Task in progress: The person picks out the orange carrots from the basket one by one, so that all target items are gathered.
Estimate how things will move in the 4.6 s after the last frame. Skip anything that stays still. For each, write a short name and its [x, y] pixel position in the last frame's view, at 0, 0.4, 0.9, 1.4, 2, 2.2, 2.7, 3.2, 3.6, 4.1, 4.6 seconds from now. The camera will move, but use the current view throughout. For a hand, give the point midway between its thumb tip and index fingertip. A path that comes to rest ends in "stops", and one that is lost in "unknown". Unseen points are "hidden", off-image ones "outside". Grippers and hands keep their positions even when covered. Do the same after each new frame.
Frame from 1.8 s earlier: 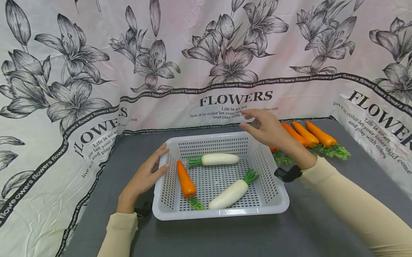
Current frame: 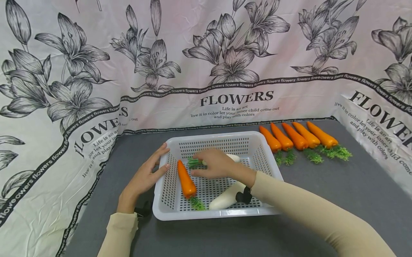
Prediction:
orange carrot with green leaves: [186, 181] [186, 181] [186, 181] [188, 175] [193, 173] [194, 174] [200, 175] stops
right hand: [195, 166] [191, 172] [188, 179] [193, 181] [196, 176] [198, 176] [205, 175] [208, 175] stops

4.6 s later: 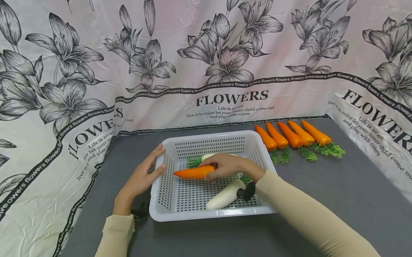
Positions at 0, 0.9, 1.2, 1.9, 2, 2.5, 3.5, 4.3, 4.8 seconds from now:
orange carrot with green leaves: [196, 173] [195, 167] [195, 163] [196, 154] [196, 153] [198, 146] [204, 130] [258, 113] [286, 114]
right hand: [205, 173] [204, 167] [204, 164] [204, 156] [204, 155] [206, 148] [212, 133] [263, 115] [290, 116]

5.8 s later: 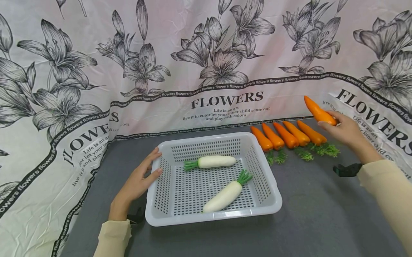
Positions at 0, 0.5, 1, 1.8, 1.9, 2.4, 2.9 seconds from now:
orange carrot with green leaves: [320, 114] [331, 122] [334, 128] [326, 131] [325, 131] [322, 131] hidden
right hand: [324, 116] [338, 124] [341, 136] [335, 136] stops

